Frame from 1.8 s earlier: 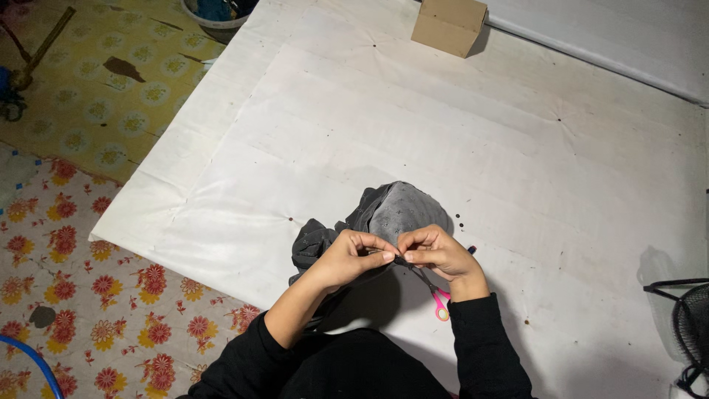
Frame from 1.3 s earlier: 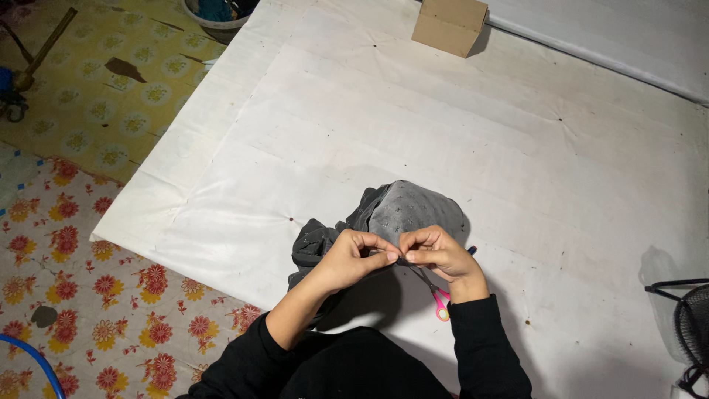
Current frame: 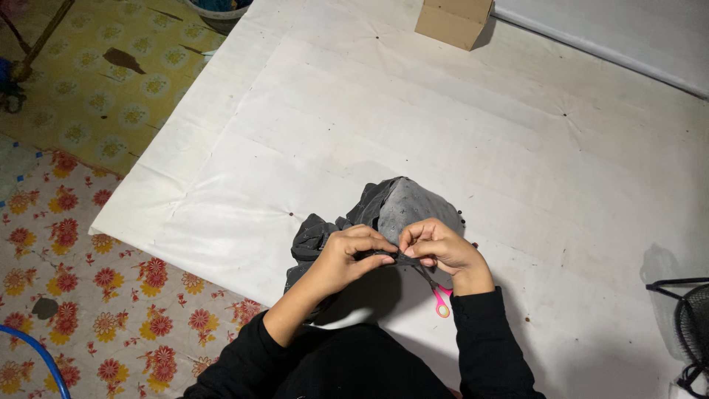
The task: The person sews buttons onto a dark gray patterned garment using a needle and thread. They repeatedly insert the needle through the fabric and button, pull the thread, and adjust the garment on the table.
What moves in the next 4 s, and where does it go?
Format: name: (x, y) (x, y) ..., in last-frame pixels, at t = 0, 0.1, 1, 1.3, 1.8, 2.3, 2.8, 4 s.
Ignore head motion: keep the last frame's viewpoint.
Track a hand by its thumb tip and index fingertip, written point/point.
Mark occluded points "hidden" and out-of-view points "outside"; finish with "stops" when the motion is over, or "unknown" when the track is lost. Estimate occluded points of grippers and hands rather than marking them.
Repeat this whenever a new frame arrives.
dark gray patterned garment: (374, 224) (372, 223) (369, 222) (373, 222) (374, 257) (363, 256) (369, 231) (364, 231)
small black button: hidden hidden hidden hidden (407, 248) (398, 248) (392, 248) (397, 258)

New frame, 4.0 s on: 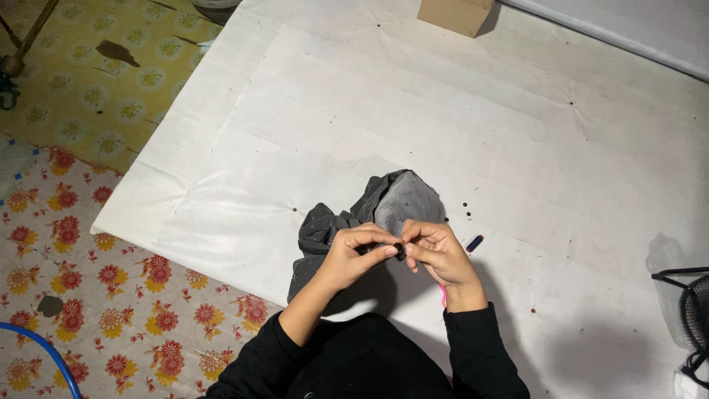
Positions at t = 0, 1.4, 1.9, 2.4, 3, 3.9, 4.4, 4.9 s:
sewing needle with thread: hidden hidden hidden (441, 209) (387, 236) (375, 228) (372, 220) (390, 216)
small black button: (399, 248) (391, 234) hidden hidden hidden hidden hidden hidden
left hand: (392, 250)/(397, 238) (383, 239)/(386, 231) (378, 228)/(376, 219) (365, 213)/(362, 206) (355, 207)/(354, 195) (355, 211)/(358, 204) (363, 223)/(366, 214) (355, 217)/(359, 215)
right hand: (406, 245)/(403, 243) (398, 237)/(393, 231) (384, 229)/(379, 221) (458, 200)/(455, 199) (387, 239)/(383, 241) (380, 231)/(375, 230) (379, 218)/(379, 213) (402, 218)/(400, 213)

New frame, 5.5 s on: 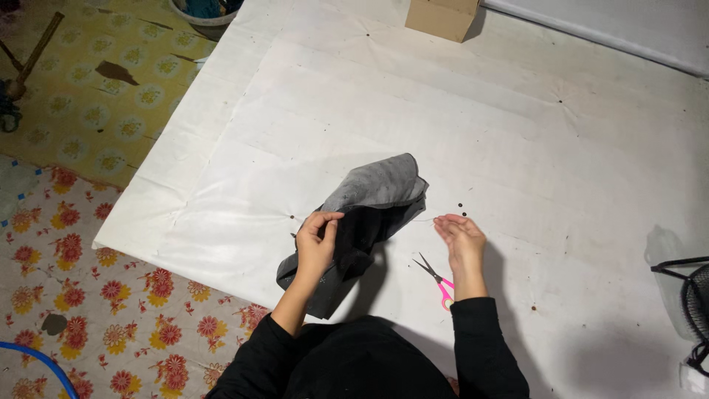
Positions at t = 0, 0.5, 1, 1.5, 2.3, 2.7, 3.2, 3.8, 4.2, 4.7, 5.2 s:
sewing needle with thread: (435, 219) (456, 208) (447, 204) (438, 193) (363, 236) (361, 235) (361, 235) (364, 227) (363, 235) (362, 234) (378, 210)
left hand: (334, 219)/(339, 215) (361, 233)/(358, 230) (370, 254)/(370, 250) (355, 236)/(358, 229) (354, 233)/(354, 226) (353, 236)/(353, 227) (355, 235)/(354, 229) (355, 240)/(353, 235) (358, 241)/(356, 237) (357, 239)/(354, 234) (363, 237)/(359, 233)
right hand: (447, 223)/(448, 217) (462, 210)/(470, 209) (459, 206)/(463, 202) (447, 199)/(444, 196) (367, 244)/(365, 242) (366, 244)/(362, 237) (366, 244)/(362, 236) (365, 245)/(366, 226) (366, 241)/(364, 227) (367, 235)/(368, 230) (376, 206)/(377, 211)

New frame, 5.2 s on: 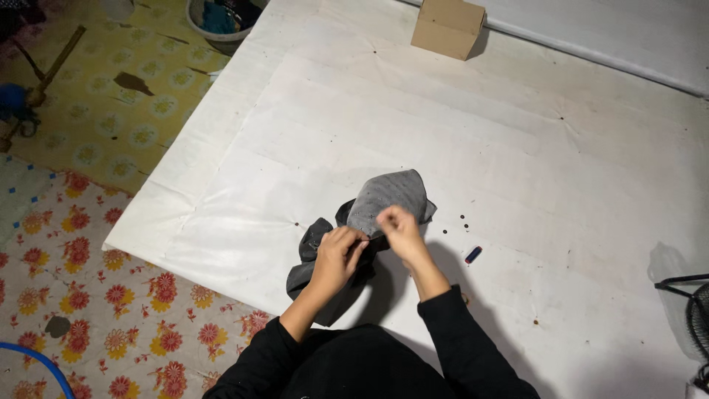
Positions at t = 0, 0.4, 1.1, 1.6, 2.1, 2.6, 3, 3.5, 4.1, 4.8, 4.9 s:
dark gray patterned garment: (360, 228) (362, 234) (362, 235) (360, 235) (361, 230) (365, 234) (371, 262) (359, 278) (362, 263) (367, 248) (367, 248)
sewing needle with thread: (380, 219) (441, 173) (447, 167) (394, 208) (375, 229) (374, 231) (385, 216) (393, 230) (522, 184) (383, 237) (384, 237)
left hand: (364, 244)/(361, 240) (354, 237)/(353, 235) (356, 238)/(359, 235) (360, 241)/(363, 233) (361, 242)/(362, 237) (369, 239)/(367, 233) (370, 224)/(373, 216) (372, 235)/(374, 231) (355, 261)/(366, 256) (376, 245)/(376, 235) (377, 244)/(378, 234)
right hand: (377, 215)/(378, 220) (463, 162)/(459, 162) (467, 161)/(467, 158) (398, 201)/(397, 197) (377, 228)/(375, 225) (377, 231)/(375, 229) (394, 216)/(390, 215) (404, 222)/(403, 221) (520, 177)/(522, 173) (388, 243)/(387, 241) (389, 241)/(389, 240)

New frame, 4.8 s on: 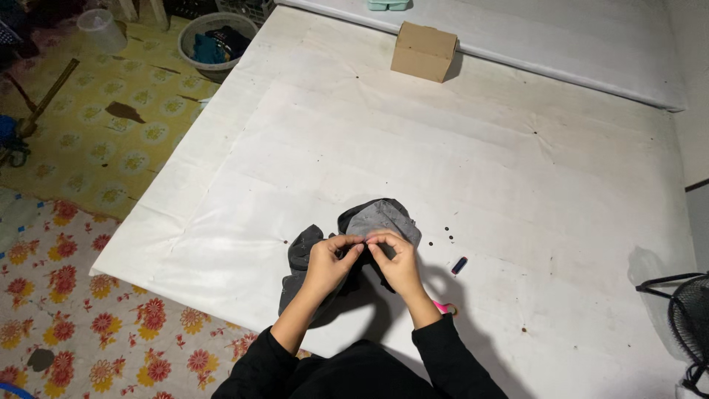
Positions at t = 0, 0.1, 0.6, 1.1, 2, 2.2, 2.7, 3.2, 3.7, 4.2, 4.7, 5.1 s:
dark gray patterned garment: (352, 250) (353, 251) (347, 251) (345, 247) (351, 238) (349, 236) (348, 236) (347, 237) (345, 236) (344, 236) (343, 235) (338, 242)
small black button: hidden hidden (365, 245) (367, 243) (375, 258) (376, 260) (377, 261) (380, 260) (382, 259) (381, 259) (378, 255) hidden
left hand: (361, 247)/(360, 239) (362, 247)/(363, 238) (357, 248)/(356, 236) (361, 247)/(357, 240) (367, 257)/(369, 256) (368, 258)/(372, 256) (369, 260)/(373, 258) (371, 261)/(374, 257) (374, 258)/(379, 252) (373, 257)/(378, 253) (369, 255)/(373, 248) (362, 254)/(367, 246)
right hand: (372, 245)/(371, 244) (372, 244)/(373, 243) (375, 242)/(373, 239) (376, 243)/(374, 240) (386, 263)/(382, 258) (388, 264)/(383, 261) (386, 264)/(384, 261) (387, 264)/(386, 262) (389, 261)/(386, 257) (389, 261)/(387, 259) (384, 258)/(382, 255) (378, 252)/(375, 250)

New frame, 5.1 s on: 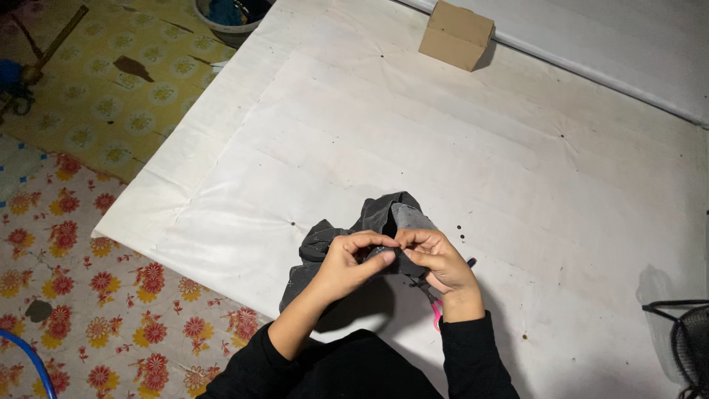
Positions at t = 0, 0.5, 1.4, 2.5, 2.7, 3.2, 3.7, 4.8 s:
sewing needle with thread: hidden hidden (432, 214) (376, 229) (377, 230) (377, 231) (374, 235) (363, 231)
left hand: (389, 255)/(395, 247) (386, 254)/(387, 244) (371, 236)/(371, 228) (367, 236)/(367, 228) (367, 236)/(367, 228) (367, 236)/(368, 229) (367, 236)/(363, 229) (359, 234)/(355, 230)
right hand: (404, 253)/(402, 251) (400, 250)/(398, 236) (437, 210)/(438, 211) (380, 238)/(376, 228) (380, 239)/(377, 230) (380, 239)/(380, 223) (378, 240)/(377, 225) (367, 237)/(365, 226)

